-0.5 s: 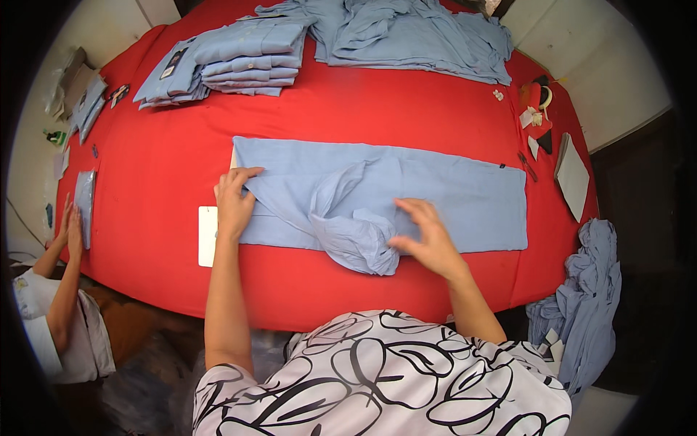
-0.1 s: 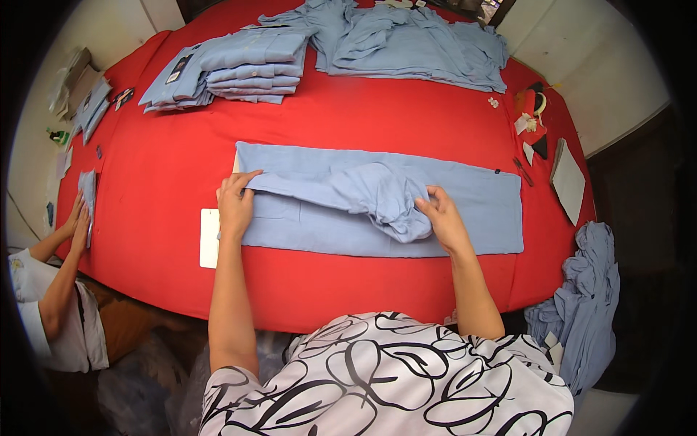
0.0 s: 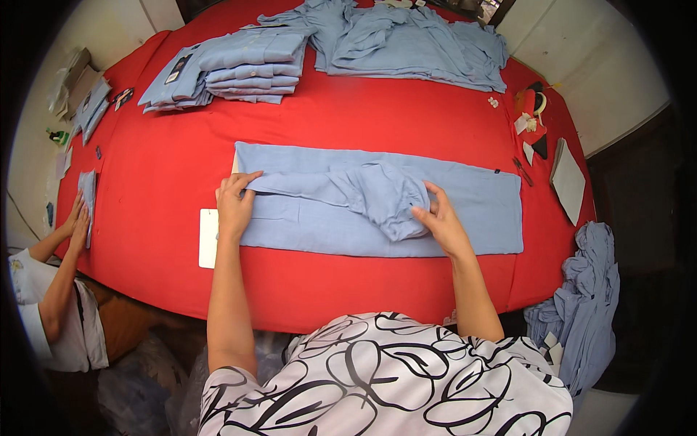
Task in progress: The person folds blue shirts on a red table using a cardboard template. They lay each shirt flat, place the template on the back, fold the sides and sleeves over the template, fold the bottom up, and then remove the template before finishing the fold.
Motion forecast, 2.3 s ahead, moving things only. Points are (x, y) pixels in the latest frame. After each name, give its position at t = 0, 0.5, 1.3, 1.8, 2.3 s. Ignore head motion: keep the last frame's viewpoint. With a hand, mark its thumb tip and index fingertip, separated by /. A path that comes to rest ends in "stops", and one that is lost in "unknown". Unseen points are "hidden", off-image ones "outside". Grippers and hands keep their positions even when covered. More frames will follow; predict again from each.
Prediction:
light blue shirt: (376, 203) (375, 203) (376, 205) (364, 203) (355, 204)
left hand: (248, 191)/(260, 175) (242, 183)/(247, 166) (344, 205)/(338, 184) (393, 225)/(394, 197) (388, 217)/(388, 193)
right hand: (412, 210)/(416, 190) (449, 214)/(459, 192) (508, 222)/(522, 216) (448, 223)/(445, 191) (461, 211)/(468, 205)

